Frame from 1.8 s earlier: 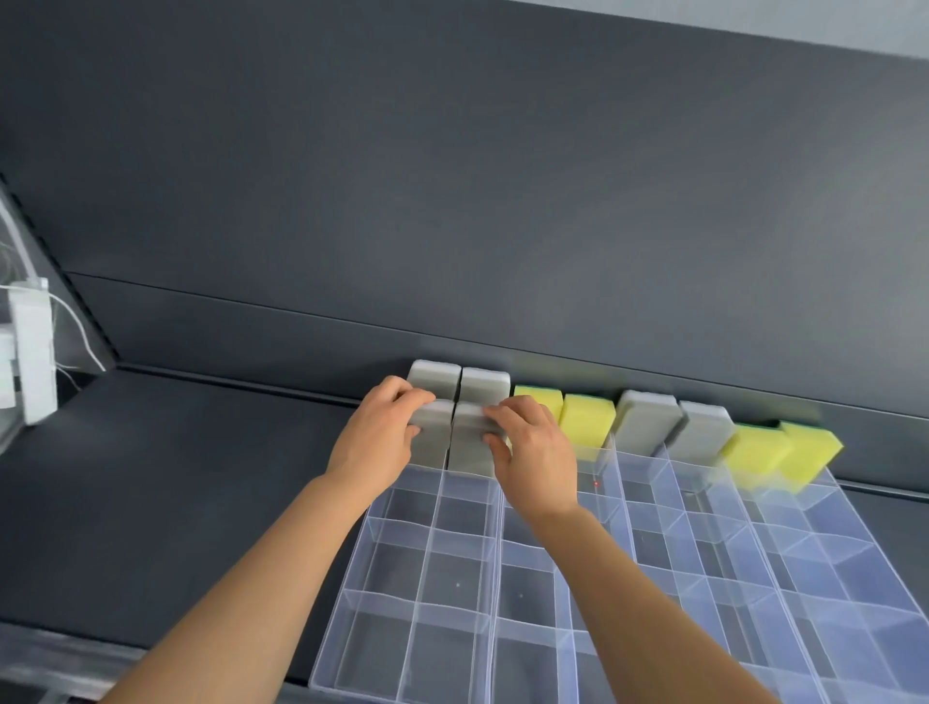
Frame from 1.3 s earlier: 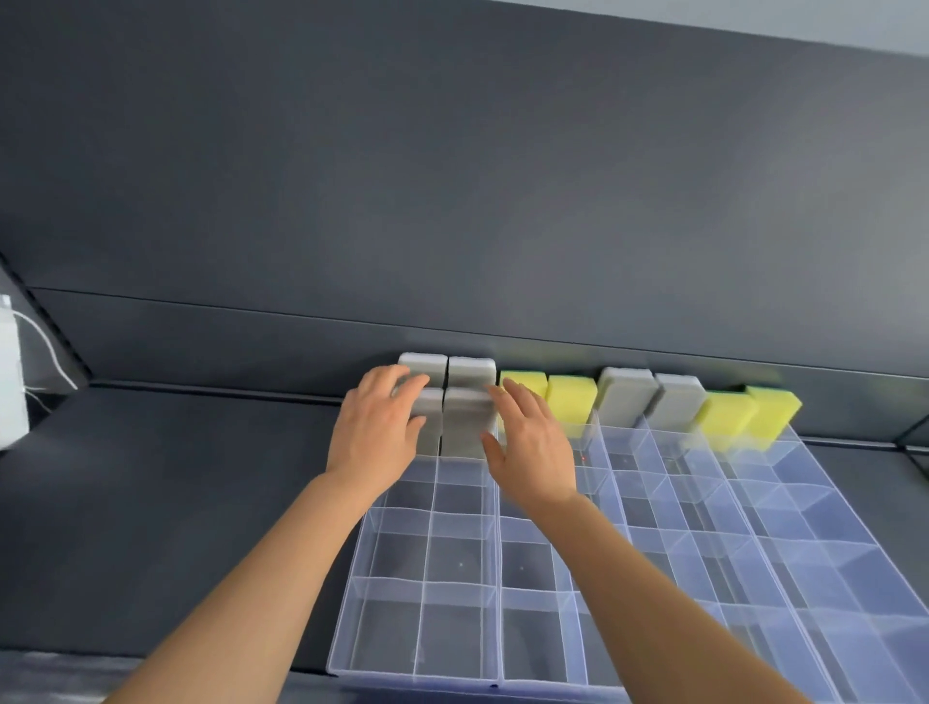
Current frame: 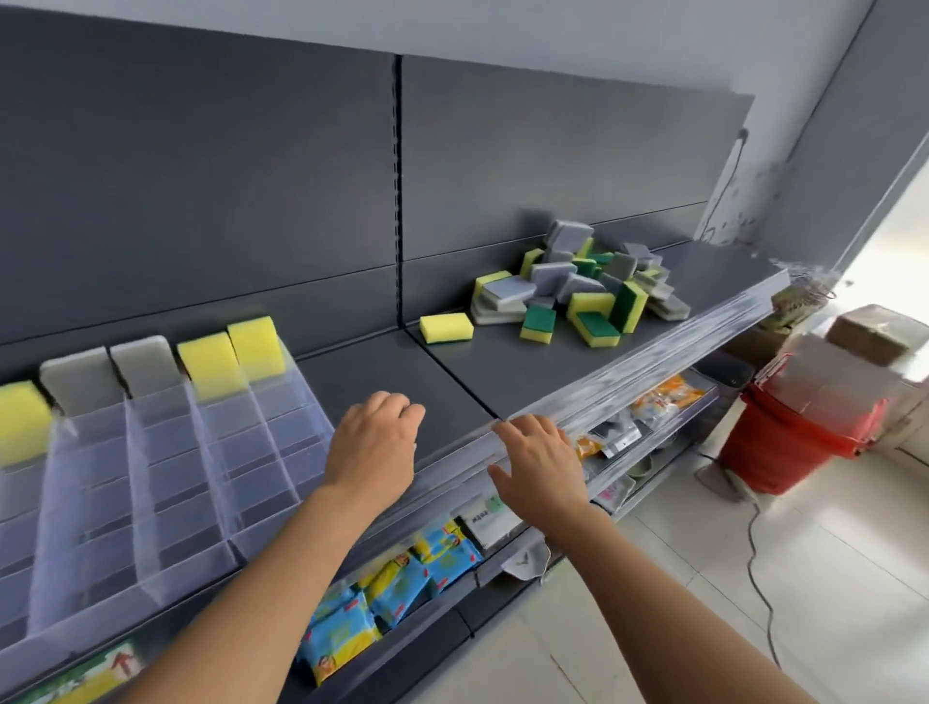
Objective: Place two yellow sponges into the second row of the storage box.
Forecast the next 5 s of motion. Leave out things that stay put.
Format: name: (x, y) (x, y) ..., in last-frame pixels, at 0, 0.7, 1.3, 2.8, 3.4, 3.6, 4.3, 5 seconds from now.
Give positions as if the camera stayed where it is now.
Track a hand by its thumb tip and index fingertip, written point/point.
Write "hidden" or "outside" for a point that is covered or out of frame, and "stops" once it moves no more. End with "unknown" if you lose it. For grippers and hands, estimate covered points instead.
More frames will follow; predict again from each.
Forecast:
yellow and green sponge: (539, 324) (539, 324) (548, 317) (333, 439) (17, 490) outside outside outside
yellow and green sponge: (597, 329) (597, 329) (594, 324) (344, 392) (85, 421) (24, 403) outside (9, 457)
left hand: (405, 452)/(411, 427) (542, 347)/(544, 332) (551, 340)/(549, 319) (285, 424)/(284, 400) outside outside outside outside
right hand: (486, 457)/(493, 420) (592, 365)/(600, 346) (607, 344)/(591, 321) (346, 387)/(335, 365) (87, 408)/(86, 378) (29, 393)/(28, 362) (6, 425)/outside (35, 450)/(9, 429)

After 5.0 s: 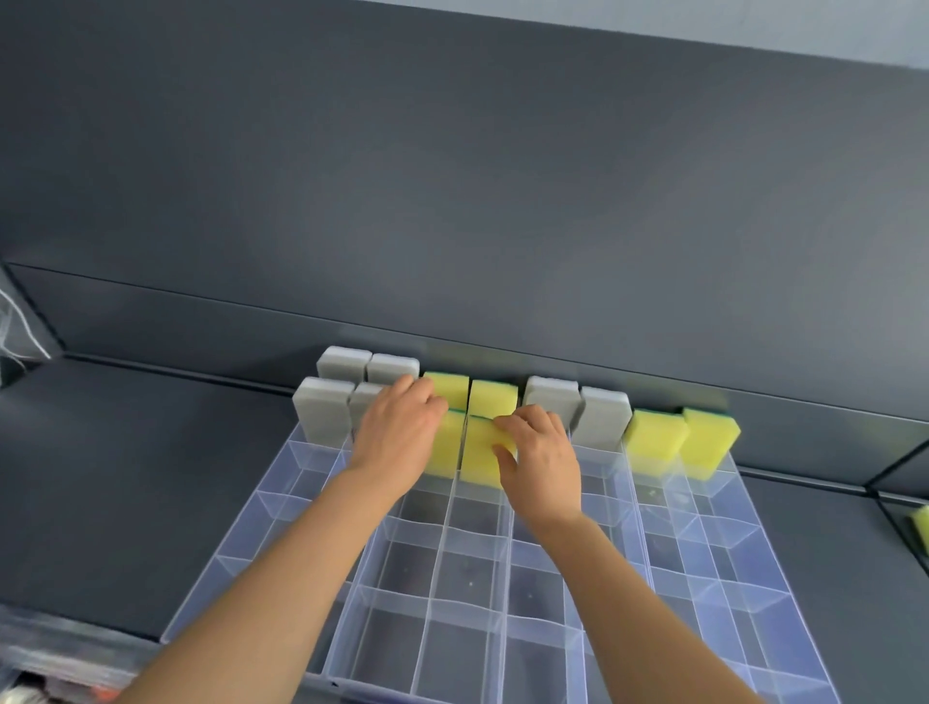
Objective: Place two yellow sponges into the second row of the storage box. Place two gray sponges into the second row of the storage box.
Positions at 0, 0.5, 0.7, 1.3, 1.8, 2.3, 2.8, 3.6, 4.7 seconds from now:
left hand: (409, 457)/(423, 443) (404, 458)/(424, 444) (433, 463)/(440, 446) (616, 527)/(638, 499) outside outside outside outside outside
right hand: (503, 455)/(497, 429) (502, 454)/(500, 420) (507, 463)/(517, 426) (740, 590)/(762, 545) outside outside outside outside outside

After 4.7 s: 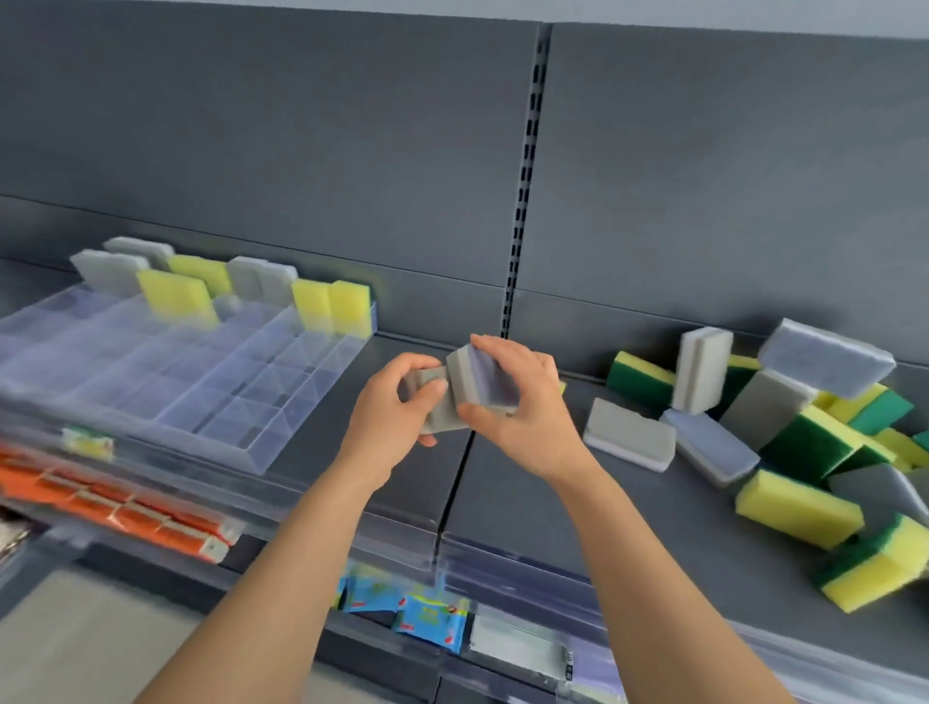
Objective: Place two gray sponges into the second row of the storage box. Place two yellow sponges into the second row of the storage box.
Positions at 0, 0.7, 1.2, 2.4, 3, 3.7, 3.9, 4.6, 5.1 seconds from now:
gray sponge: (437, 399) (155, 364) (144, 297) (213, 286) (235, 304) (220, 298) stops
gray sponge: (482, 379) (196, 333) (211, 287) (253, 309) stops
left hand: (439, 379)/(443, 365) (117, 343)/(113, 330) (120, 281)/(111, 261) (199, 264)/(212, 248) (218, 290)/(228, 280) (235, 314)/(245, 291) (262, 340)/(276, 320) (450, 459)/(475, 449) (651, 490)/(680, 487)
right hand: (459, 406)/(468, 341) (179, 340)/(181, 303) (209, 284)/(217, 255) (266, 307)/(261, 287) (261, 316)/(257, 297) (275, 340)/(293, 312) (313, 362)/(334, 337) (523, 525)/(562, 496) (770, 579)/(813, 546)

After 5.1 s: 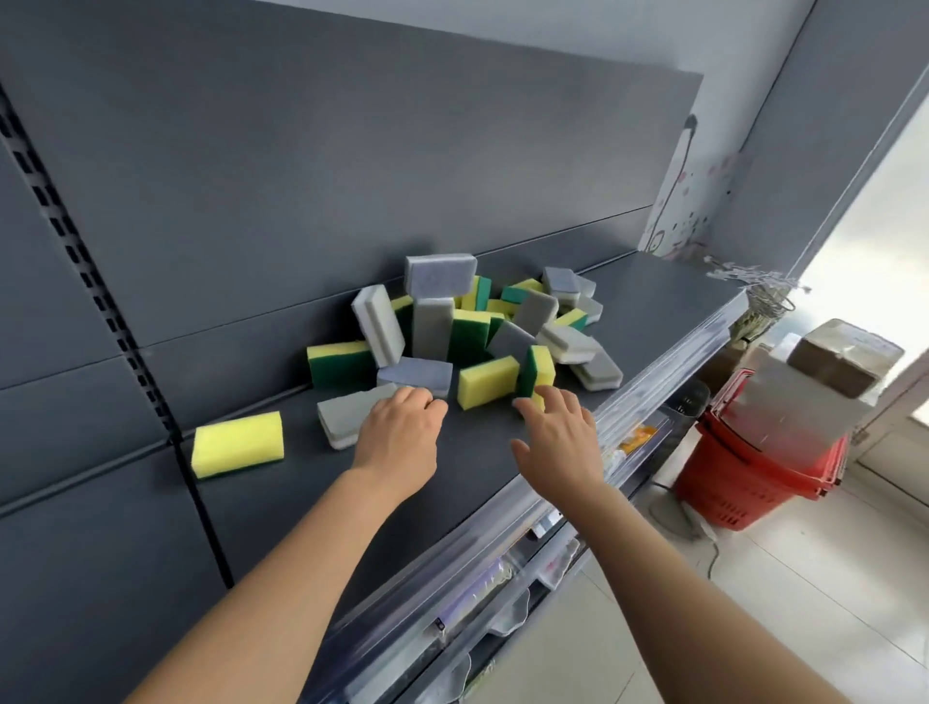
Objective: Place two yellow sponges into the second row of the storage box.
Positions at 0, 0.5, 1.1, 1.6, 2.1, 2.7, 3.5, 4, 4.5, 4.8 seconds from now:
yellow and green sponge: (488, 382) (504, 374) (445, 420) (310, 621) outside outside outside outside outside outside
yellow and green sponge: (537, 372) (526, 390) (502, 404) (382, 534) outside outside outside outside outside outside
left hand: (417, 443)/(432, 424) (487, 379)/(499, 341) (438, 416)/(426, 367) (305, 636)/(251, 582) outside unknown
right hand: (513, 436)/(516, 398) (541, 385)/(526, 352) (513, 386)/(514, 361) (382, 504)/(370, 475) outside outside outside outside outside outside

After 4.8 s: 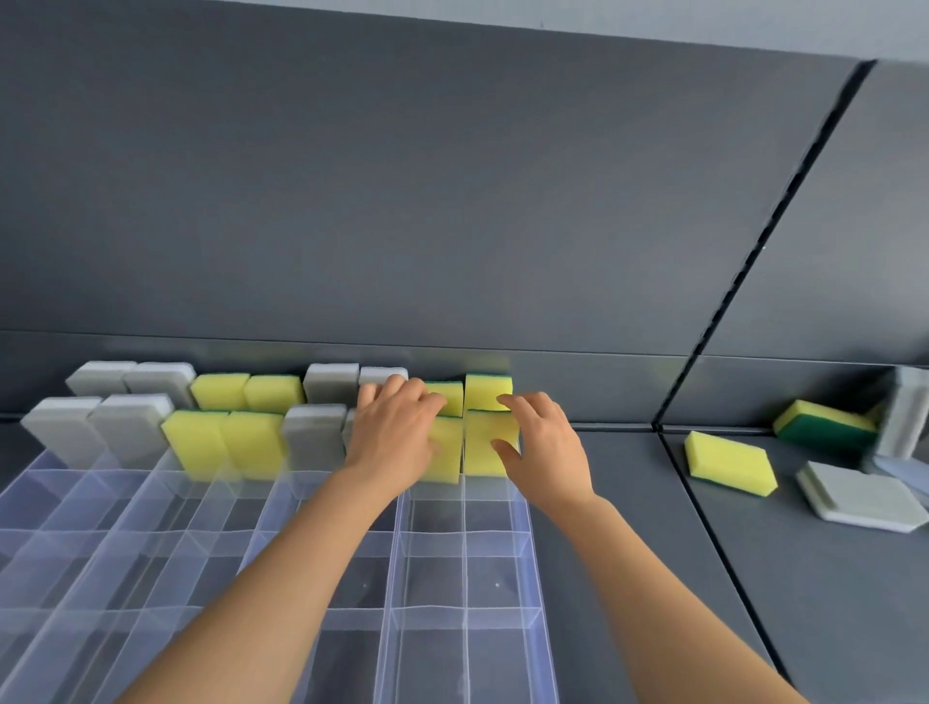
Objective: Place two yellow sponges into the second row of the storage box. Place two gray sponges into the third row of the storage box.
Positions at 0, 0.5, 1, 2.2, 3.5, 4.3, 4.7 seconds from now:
left hand: (434, 439)/(443, 405) (488, 470)/(504, 437) (665, 543)/(702, 525) outside outside outside outside
right hand: (497, 435)/(501, 395) (575, 479)/(592, 440) (833, 616)/(843, 564) outside outside outside outside

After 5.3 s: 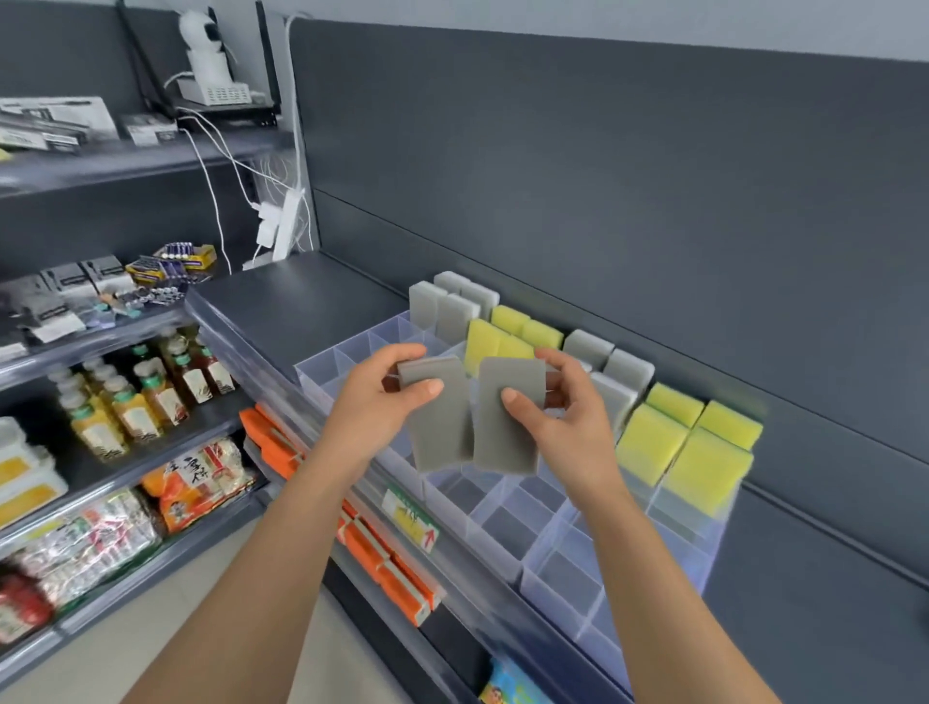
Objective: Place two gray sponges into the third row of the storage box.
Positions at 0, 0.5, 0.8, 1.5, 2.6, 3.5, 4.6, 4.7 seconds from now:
gray sponge: (437, 412) (374, 297) (356, 266) (359, 269) (377, 300) (375, 310) hidden hidden
gray sponge: (508, 414) (427, 307) (404, 287) (399, 312) (400, 313) (407, 329) hidden hidden
left hand: (436, 381)/(429, 348) (387, 299)/(387, 274) (377, 275)/(381, 253) (390, 286)/(404, 269) (397, 315)/(411, 300) (489, 449)/(522, 424) outside outside
right hand: (507, 387)/(532, 347) (448, 309)/(468, 287) (431, 306)/(451, 286) (429, 337)/(445, 314) (428, 340)/(445, 316) (562, 517)/(604, 484) outside outside

